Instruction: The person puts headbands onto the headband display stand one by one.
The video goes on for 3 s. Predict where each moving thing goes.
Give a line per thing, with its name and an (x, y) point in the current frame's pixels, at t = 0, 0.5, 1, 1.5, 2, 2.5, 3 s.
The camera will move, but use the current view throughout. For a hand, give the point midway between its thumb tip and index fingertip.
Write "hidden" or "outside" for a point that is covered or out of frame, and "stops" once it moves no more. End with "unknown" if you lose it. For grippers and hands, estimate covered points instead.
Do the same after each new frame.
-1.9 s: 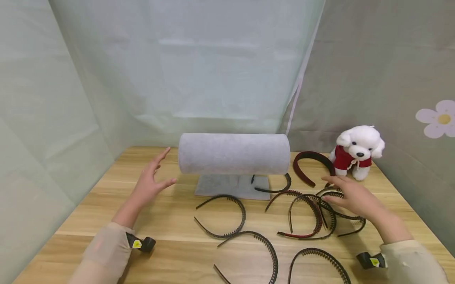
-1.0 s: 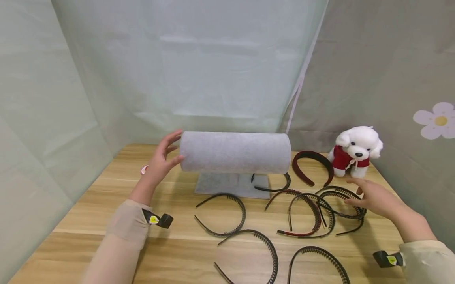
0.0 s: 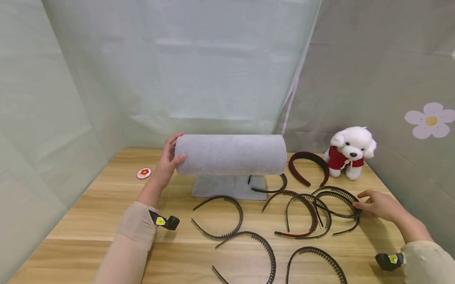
black toothed headband: (336, 202) (336, 202) (339, 197) (341, 194) (339, 187) (340, 181) (336, 171)
right hand: (350, 201) (352, 202) (355, 196) (357, 188) (354, 181) (354, 174) (345, 163)

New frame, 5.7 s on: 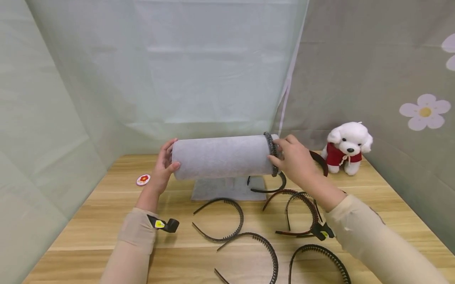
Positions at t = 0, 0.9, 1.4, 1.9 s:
right hand: (265, 149) (261, 155) (258, 153) (254, 153)

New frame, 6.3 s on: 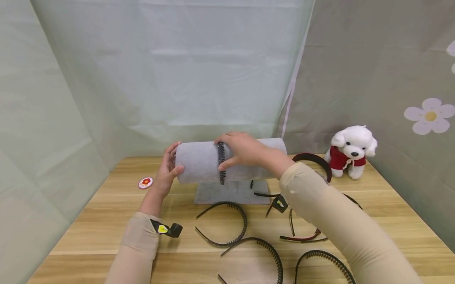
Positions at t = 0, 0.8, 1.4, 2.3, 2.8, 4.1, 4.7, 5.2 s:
black toothed headband: (222, 162) (209, 163) (201, 164) (193, 163) stops
right hand: (208, 156) (196, 158) (188, 158) (180, 157) (180, 151) (219, 189) (226, 207) (233, 211)

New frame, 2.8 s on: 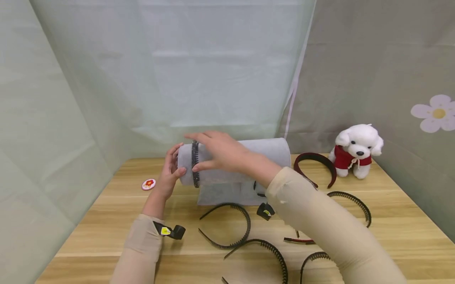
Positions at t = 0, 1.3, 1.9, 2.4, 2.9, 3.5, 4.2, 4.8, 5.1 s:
black toothed headband: (226, 225) (226, 225) (226, 225) (226, 225) (225, 225) (225, 224) (231, 226) (244, 224) (255, 221)
right hand: (181, 153) (221, 191) (228, 209) (235, 213) (237, 215) (237, 213) (238, 208) (243, 204) (251, 200)

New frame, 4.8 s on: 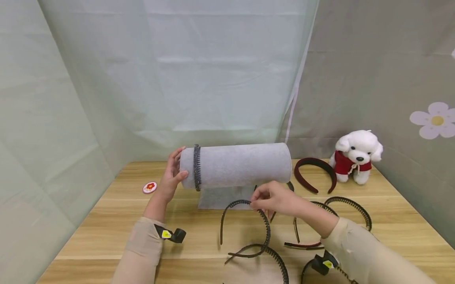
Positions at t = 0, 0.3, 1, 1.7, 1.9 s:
black toothed headband: (245, 228) (256, 225) (275, 216) (297, 211) hidden
right hand: (244, 207) (251, 204) (268, 196) (288, 191) unknown

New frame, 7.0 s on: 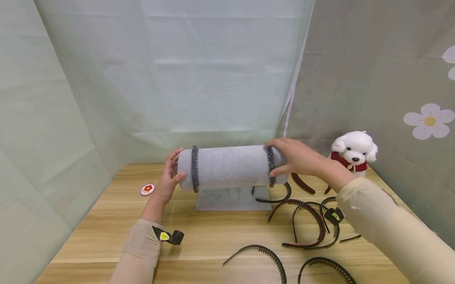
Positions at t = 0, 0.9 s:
black toothed headband: (272, 165) (259, 166)
right hand: (260, 161) (247, 159)

